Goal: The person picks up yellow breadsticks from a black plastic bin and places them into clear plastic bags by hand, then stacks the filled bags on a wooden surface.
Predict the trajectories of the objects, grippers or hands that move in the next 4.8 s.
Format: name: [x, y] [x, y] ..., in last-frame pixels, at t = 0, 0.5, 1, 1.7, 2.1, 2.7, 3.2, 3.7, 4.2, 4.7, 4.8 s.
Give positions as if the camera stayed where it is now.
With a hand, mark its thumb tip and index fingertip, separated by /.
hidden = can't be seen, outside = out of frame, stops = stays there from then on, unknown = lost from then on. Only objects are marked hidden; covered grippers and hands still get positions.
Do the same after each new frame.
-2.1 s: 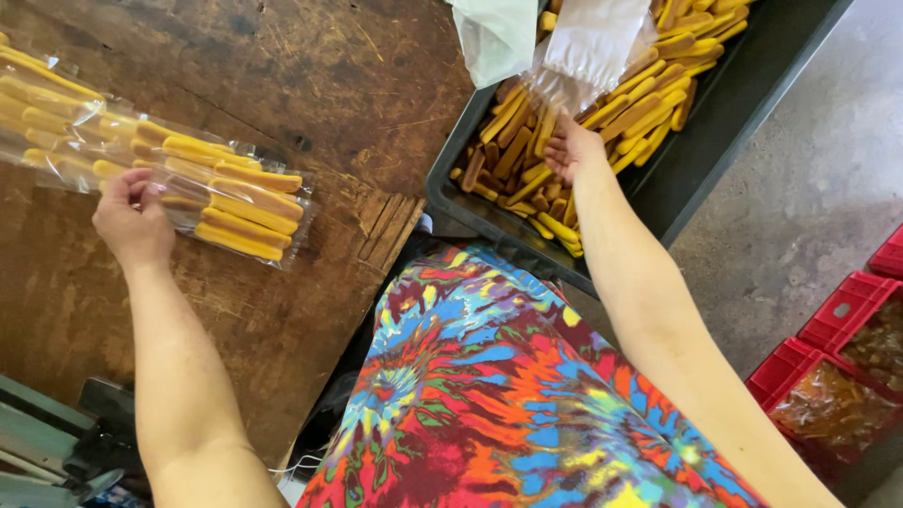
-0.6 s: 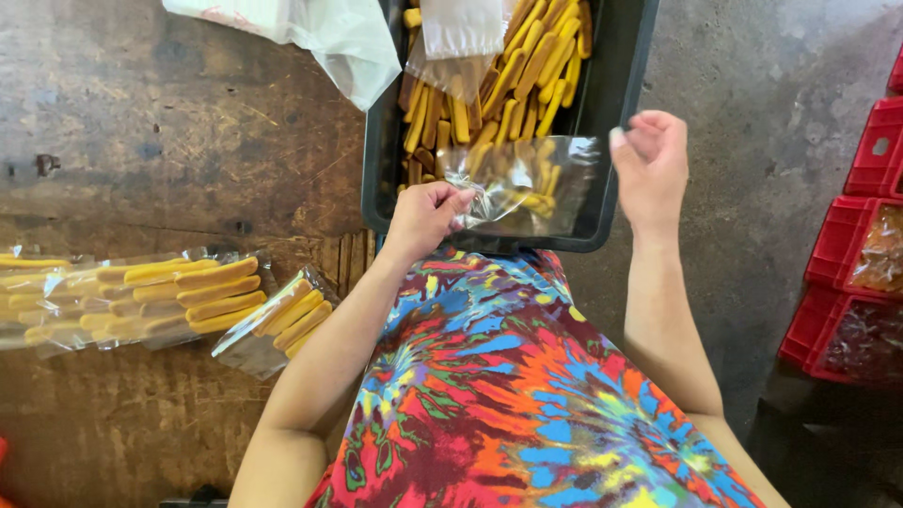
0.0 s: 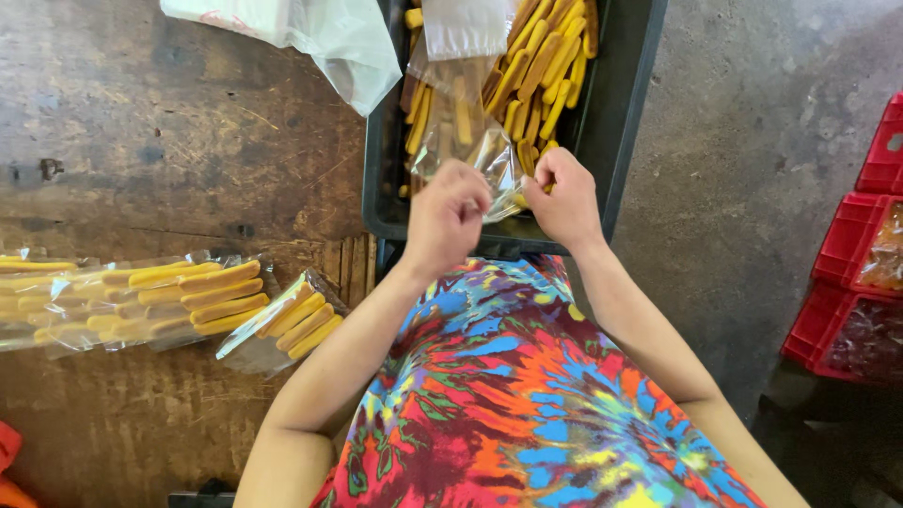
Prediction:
small clear plastic bag: [480, 169] [399, 169] [372, 195] [482, 139] [487, 167] [467, 161] [446, 147] [477, 154] [397, 207] [294, 223] [286, 233]
bunch of yellow breadsticks: hidden hidden [558, 56] [508, 210] [499, 184] [474, 165] [444, 147] [471, 177] [398, 224] [303, 242] [295, 248]
left hand: [472, 204]/[472, 204] [371, 210]/[380, 176] [346, 234]/[348, 200] [474, 197]/[501, 153] [464, 200]/[475, 140] [463, 193]/[459, 122] [452, 165]/[420, 111] [477, 189]/[471, 166] [363, 174]/[366, 182] [200, 315]/[151, 341] [191, 349]/[147, 381]
right hand: [526, 184]/[543, 189] [544, 79]/[577, 82] [539, 66]/[544, 54] [495, 211]/[492, 196] [524, 180]/[524, 176] [593, 128]/[556, 136] [482, 172]/[498, 174] [520, 175]/[485, 137] [438, 234]/[429, 222] [320, 182]/[324, 187] [301, 182]/[307, 187]

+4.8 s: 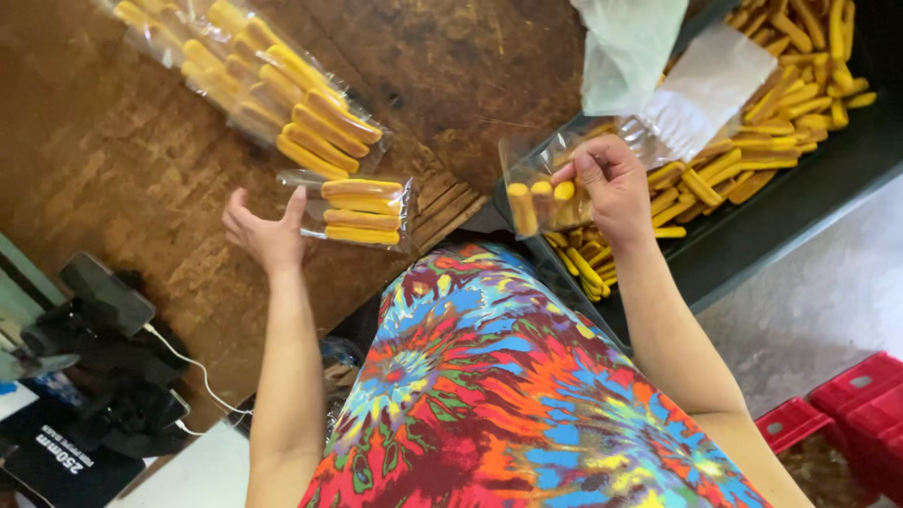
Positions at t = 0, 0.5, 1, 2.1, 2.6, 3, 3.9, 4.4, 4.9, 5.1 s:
clear bag filled with breadsticks: [350, 212] [352, 182] [348, 169] stops
small clear plastic bag: [545, 188] [437, 213] [397, 199] [421, 220] stops
bunch of yellow breadsticks: [545, 206] [461, 214] [402, 191] [426, 216] stops
stack of empty clear bags: [705, 90] [705, 90] [705, 90] [705, 90] [742, 110] [774, 126] [763, 140] stops
small clear plastic bag: hidden hidden hidden hidden hidden [758, 191] [739, 256] [701, 253] [620, 247] [611, 181]
left hand: [302, 190]/[246, 188] [307, 163]/[293, 155] [272, 114]/[263, 80] [650, 210]/[673, 185] [760, 116]/[744, 104] [748, 139]/[733, 149] [657, 223]/[660, 230] [675, 285]/[660, 274] [603, 246]/[621, 247] [557, 203]/[588, 182]
right hand: [576, 156]/[574, 163] [429, 194]/[438, 190] [405, 253]/[399, 232] [624, 302]/[625, 290] [673, 336]/[671, 325] [676, 299]/[749, 293] [738, 277]/[726, 273] [668, 293]/[675, 283] [627, 257]/[643, 243] [621, 191]/[663, 191]

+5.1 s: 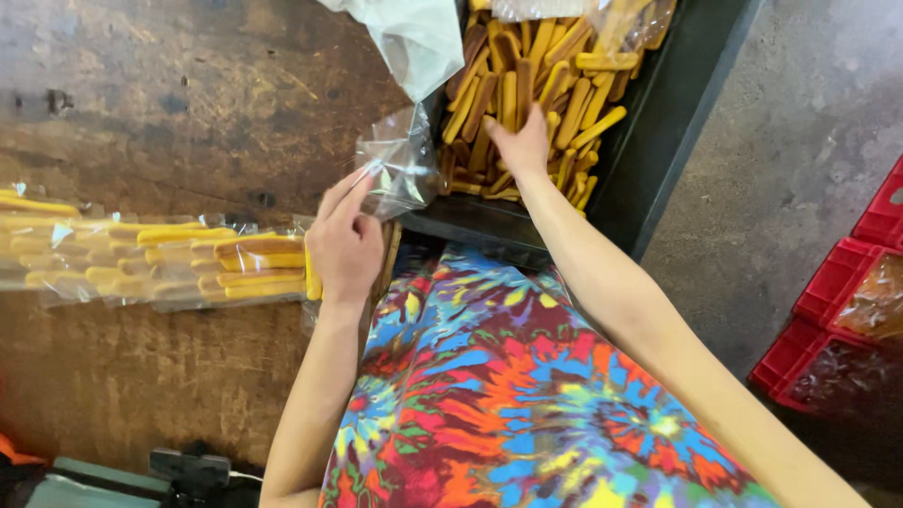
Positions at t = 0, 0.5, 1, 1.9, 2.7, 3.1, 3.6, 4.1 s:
small clear plastic bag: [398, 161] [381, 179] [464, 172] [540, 238] [577, 254] [573, 211] [531, 206] [439, 219]
bunch of yellow breadsticks: hidden [512, 98] [526, 218] [545, 273] [568, 277] [571, 238] [529, 229] [433, 240]
left hand: [362, 214]/[372, 179] [350, 236]/[352, 201] [454, 193]/[467, 153] [522, 263]/[547, 224] [527, 272]/[544, 197] [555, 247]/[553, 203] [508, 234]/[508, 192] [441, 189]/[445, 182]
right hand: [482, 129]/[527, 100] [497, 117]/[527, 97] [520, 224]/[512, 188] [530, 263]/[534, 240] [619, 214]/[619, 240] [742, 189]/[651, 173] [540, 227]/[528, 205] [502, 164]/[503, 165]

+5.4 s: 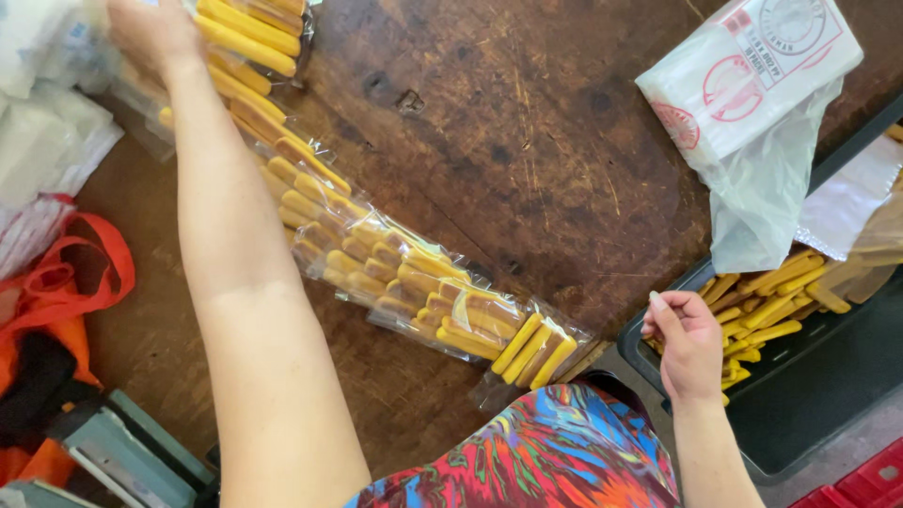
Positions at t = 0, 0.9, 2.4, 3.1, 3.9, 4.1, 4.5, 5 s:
small clear plastic bag: [152, 49] [186, 63] hidden hidden hidden hidden hidden hidden
small clear plastic bag: hidden hidden outside outside outside outside [834, 427] [783, 387]
left hand: outside [357, 142]/[336, 79] [803, 436]/[801, 381] [862, 396]/[865, 422] outside/[883, 474] outside/[879, 473] [836, 445]/[856, 445] [744, 393]/[772, 370]
right hand: [659, 304]/[657, 303] [664, 354]/[660, 351] outside outside outside outside/[895, 489] [825, 420]/[840, 411] [733, 324]/[751, 343]

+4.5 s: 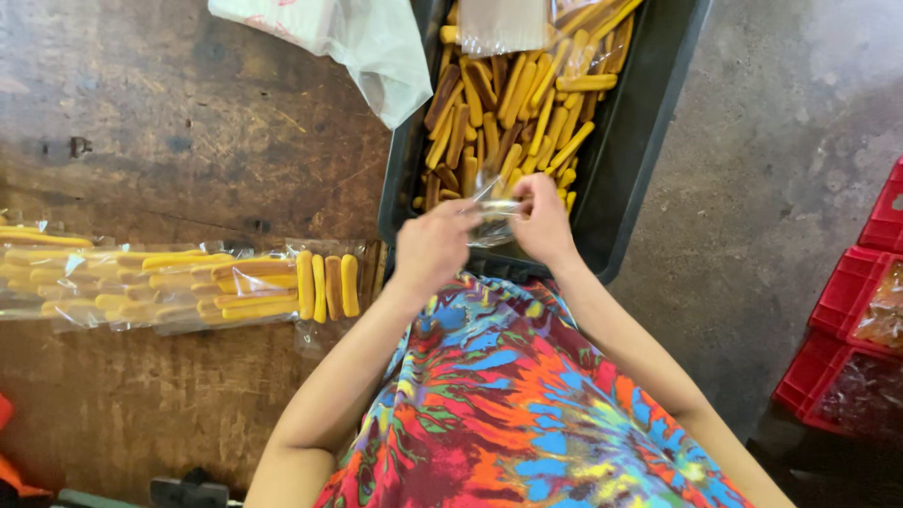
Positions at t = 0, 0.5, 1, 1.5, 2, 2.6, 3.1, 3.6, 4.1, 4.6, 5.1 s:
small clear plastic bag: [494, 212] [359, 205] [362, 207] [368, 213] [456, 140] [509, 159] [489, 187] [428, 157] [360, 158] [395, 151] [464, 161]
bunch of yellow breadsticks: hidden hidden [518, 123] [502, 145] [501, 239] [540, 231] [532, 224] [428, 163] [356, 156] [396, 158] [461, 168]
single yellow breadstick: hidden hidden hidden hidden hidden hidden hidden hidden [535, 111] [515, 192] [492, 192]
left hand: [461, 230]/[479, 220] [344, 235]/[350, 205] [351, 240]/[355, 208] [357, 245]/[361, 212] [445, 177]/[464, 143] [478, 232]/[517, 208] [472, 210]/[487, 153] [434, 202]/[443, 151] [398, 204]/[395, 165] [424, 192]/[418, 139] [469, 177]/[450, 118]
right hand: [518, 207]/[524, 193] [479, 163]/[515, 169] [499, 134]/[523, 126] [494, 155]/[495, 146] [503, 257]/[486, 234] [545, 236]/[513, 225] [528, 214]/[515, 200] [523, 204]/[531, 195] [522, 135]/[543, 113] [555, 196]/[547, 193] [490, 211]/[492, 194]

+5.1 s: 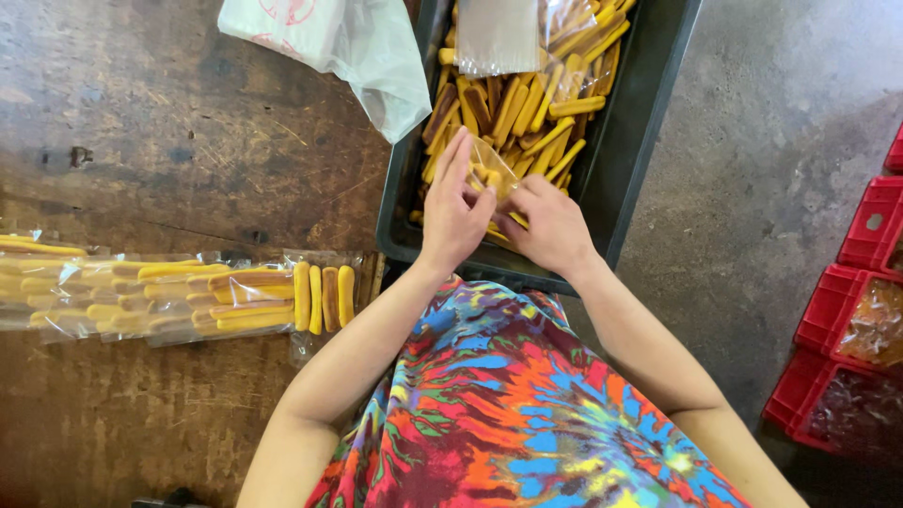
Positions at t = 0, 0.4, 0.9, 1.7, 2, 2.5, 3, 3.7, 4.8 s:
small clear plastic bag: [490, 172] [506, 227] [499, 190] [326, 193] [166, 169] outside outside [0, 182] [0, 182]
bunch of yellow breadsticks: [487, 178] [496, 235] [493, 208] [336, 213] [183, 179] outside outside outside outside
small clear plastic bag: [573, 23] [573, 23] [573, 23] [573, 23] [573, 23] [573, 23] [573, 23] [573, 23] [512, 156]
left hand: [484, 190]/[468, 134] [492, 264]/[507, 200] [480, 205]/[485, 200] [142, 196]/[168, 203] outside outside outside [344, 209]/[331, 178] [503, 201]/[492, 149]
right hand: [503, 222]/[505, 206] [544, 201]/[573, 205] [508, 224]/[491, 205] [300, 215]/[296, 207] [118, 180]/[132, 173] outside [285, 252]/[288, 248] [466, 195]/[468, 189] [550, 190]/[561, 186]

